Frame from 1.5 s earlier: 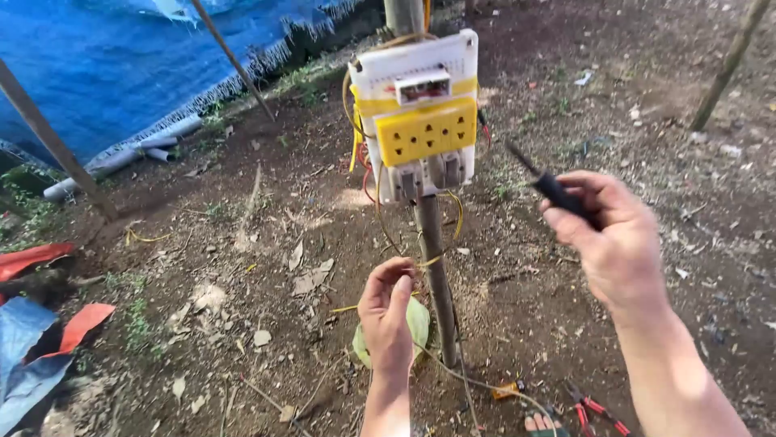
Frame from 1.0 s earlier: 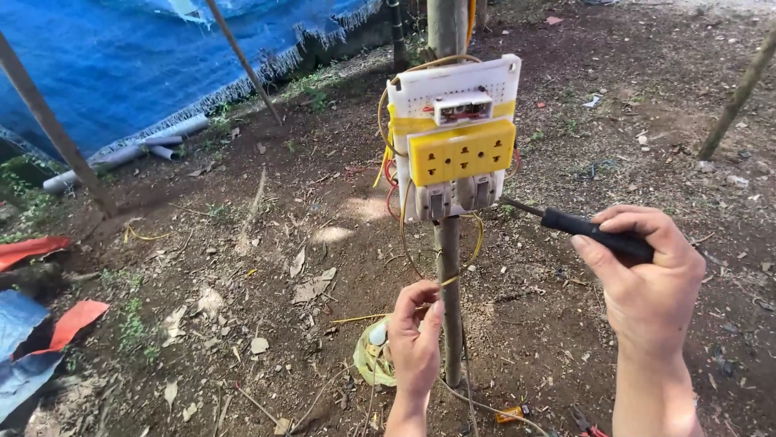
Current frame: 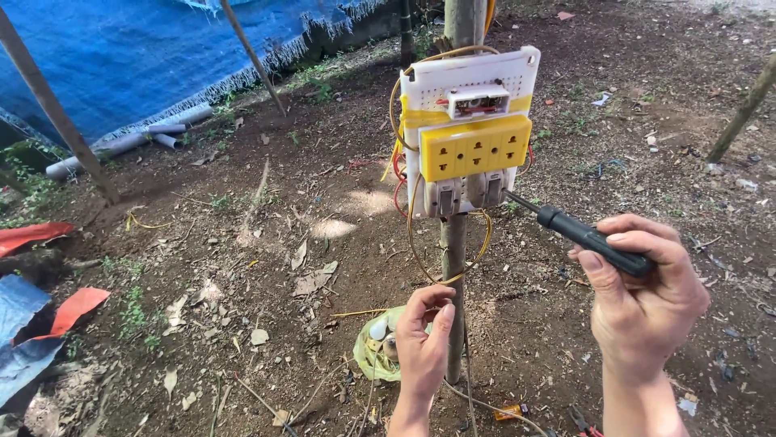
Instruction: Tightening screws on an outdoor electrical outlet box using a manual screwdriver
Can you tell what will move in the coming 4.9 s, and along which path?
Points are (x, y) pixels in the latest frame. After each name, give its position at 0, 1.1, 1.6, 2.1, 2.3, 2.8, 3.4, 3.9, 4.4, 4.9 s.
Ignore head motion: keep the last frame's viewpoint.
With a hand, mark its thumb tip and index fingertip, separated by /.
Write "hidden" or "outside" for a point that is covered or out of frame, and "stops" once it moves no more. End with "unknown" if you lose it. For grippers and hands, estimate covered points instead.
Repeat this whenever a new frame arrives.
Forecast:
black-handled screwdriver: (576, 231) (557, 177) (557, 172) (546, 176) (543, 177) (554, 180) (539, 183) (548, 189) (552, 188) (548, 184)
left hand: (450, 307)/(454, 295) (442, 280)/(442, 265) (466, 220)/(465, 205) (527, 210)/(556, 202) (529, 170)/(549, 182) (527, 165)/(557, 164) (518, 174)/(560, 181) (525, 167)/(555, 174) (539, 173)/(562, 172) (536, 171)/(558, 169)
right hand: (586, 253)/(614, 242) (560, 193)/(584, 170) (546, 184)/(570, 161) (566, 183)/(545, 166) (534, 231)/(547, 169) (560, 204)/(615, 197) (565, 193)/(569, 187) (557, 219)/(603, 201) (544, 243)/(645, 237) (541, 242)/(608, 194)

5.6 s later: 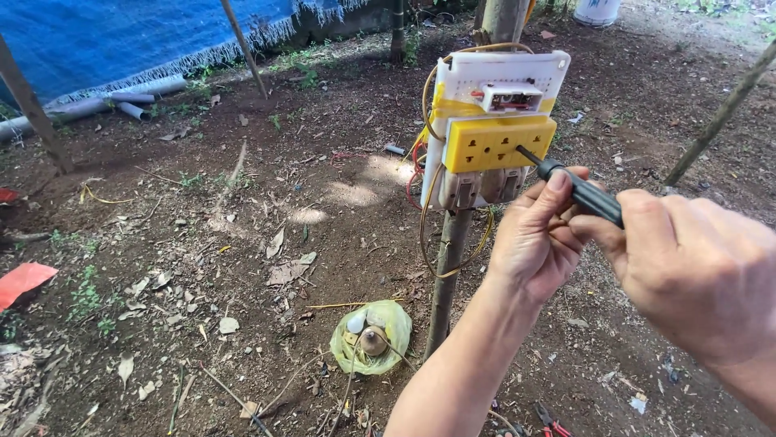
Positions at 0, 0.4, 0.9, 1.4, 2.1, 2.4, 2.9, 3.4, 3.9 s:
right hand: (579, 227)/(635, 203) (586, 225)/(611, 189) (585, 224)/(629, 203) (576, 228)/(631, 211) (614, 199)/(633, 213) (592, 227)/(662, 248) (573, 240)/(664, 247) (571, 244)/(628, 195) (568, 254)/(630, 203)

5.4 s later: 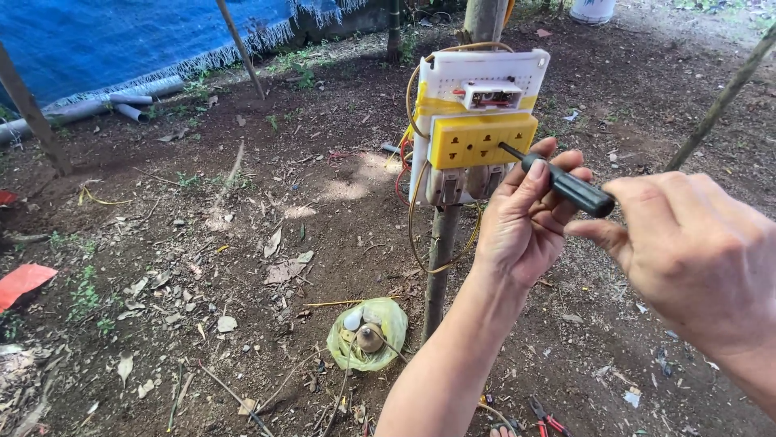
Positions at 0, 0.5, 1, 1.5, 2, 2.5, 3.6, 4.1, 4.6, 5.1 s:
left hand: (544, 166)/(552, 145) (544, 166)/(549, 144) (544, 171)/(544, 154) (549, 171)/(547, 149) (551, 173)/(550, 149) (547, 174)/(553, 148) (548, 173)/(546, 145) (549, 172)/(546, 144) (546, 173)/(548, 145) (554, 182)/(553, 143)
right hand: (563, 229)/(618, 186) (591, 194)/(608, 188) (587, 202)/(587, 182) (591, 210)/(567, 195) (592, 207)/(590, 190) (600, 210)/(584, 190) (593, 213)/(577, 196) (601, 204)/(586, 189) (571, 216)/(594, 189) (571, 216)/(584, 188)

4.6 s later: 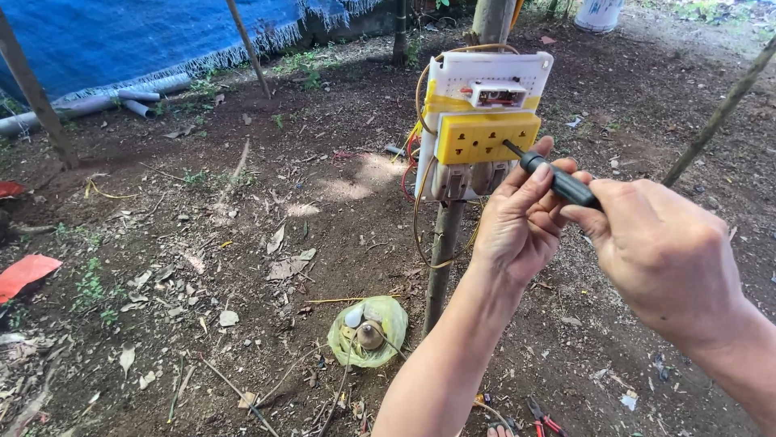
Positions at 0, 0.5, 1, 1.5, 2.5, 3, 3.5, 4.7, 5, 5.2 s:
black-handled screwdriver: (555, 180) (556, 176) (555, 179) (552, 180) (547, 175) (547, 175) (549, 178) (551, 175) (543, 166) (550, 168)
left hand: (547, 171)/(550, 145) (555, 179)/(554, 143) (553, 174)/(551, 145) (546, 166)/(549, 146) (545, 160)/(550, 143) (542, 164)/(550, 143) (543, 169)/(549, 147) (473, 305)/(476, 298) (469, 307)/(473, 300) (465, 306)/(468, 299)
right hand: (569, 211)/(592, 185) (570, 211)/(583, 184) (561, 207)/(591, 183) (548, 221)/(604, 199) (574, 182)/(581, 180) (570, 193)/(591, 186) (541, 212)/(596, 186) (544, 199)/(596, 207) (566, 158)/(573, 167) (541, 186)/(557, 161)

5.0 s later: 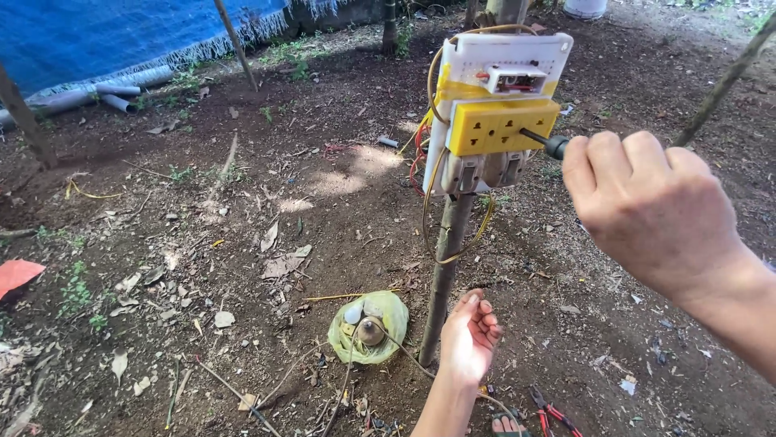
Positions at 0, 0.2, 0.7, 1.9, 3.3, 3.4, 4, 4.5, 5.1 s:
black-handled screwdriver: (565, 151) (570, 153) (548, 142) (568, 148) (521, 144) (517, 144) (548, 173) stops
left hand: (478, 299)/(481, 292) (472, 298)/(475, 291) (469, 297)/(471, 290) (460, 294)/(460, 288) (461, 293)/(464, 284) (475, 291)/(481, 280) (536, 160)/(557, 157) (532, 159)/(551, 160) (531, 180)/(551, 196)
right hand: (591, 142)/(597, 151) (562, 172)/(576, 145) (550, 145)/(581, 159) (594, 147)/(607, 163) (550, 160)/(545, 154) (540, 165)/(541, 160) (554, 216)/(597, 154) (580, 201)/(565, 186) (539, 199)/(610, 220)

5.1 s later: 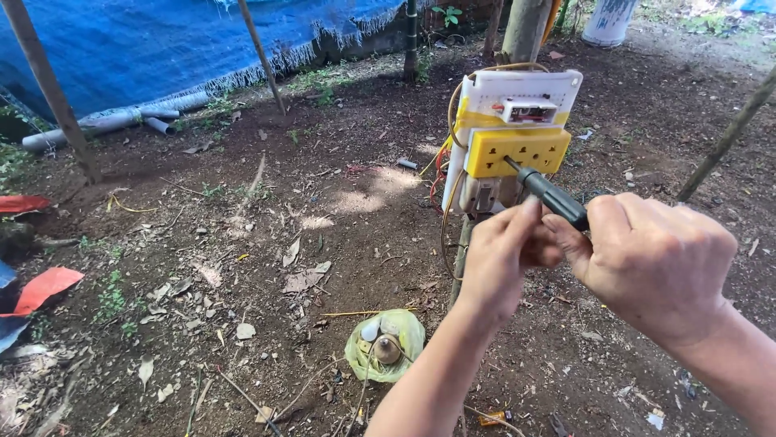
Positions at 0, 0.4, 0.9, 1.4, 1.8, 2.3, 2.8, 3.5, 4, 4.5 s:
black-handled screwdriver: (553, 197) (557, 212) (548, 204) (543, 207) (523, 193) (612, 239) (575, 213) (548, 194) (543, 183) (525, 177)
white electrical board with yellow outlet: (513, 140) (513, 140) (513, 140) (513, 140) (489, 141) (493, 144) (510, 145) stops
left hand: (538, 203)/(558, 218) (545, 202)/(564, 180) (544, 193)/(549, 178) (536, 198)/(548, 179) (524, 205)/(525, 165) (471, 166)/(438, 124) (501, 174)/(447, 115) (502, 175)/(453, 122) (506, 173)/(460, 128) (502, 174)/(462, 131)
right hand: (544, 220)/(614, 241) (533, 224)/(596, 232) (524, 211)/(587, 229) (510, 218)/(582, 224) (535, 194)/(562, 188) (629, 259)/(605, 244) (580, 229)/(577, 199) (552, 206)/(551, 177) (550, 189)/(550, 191) (541, 201)/(523, 172)

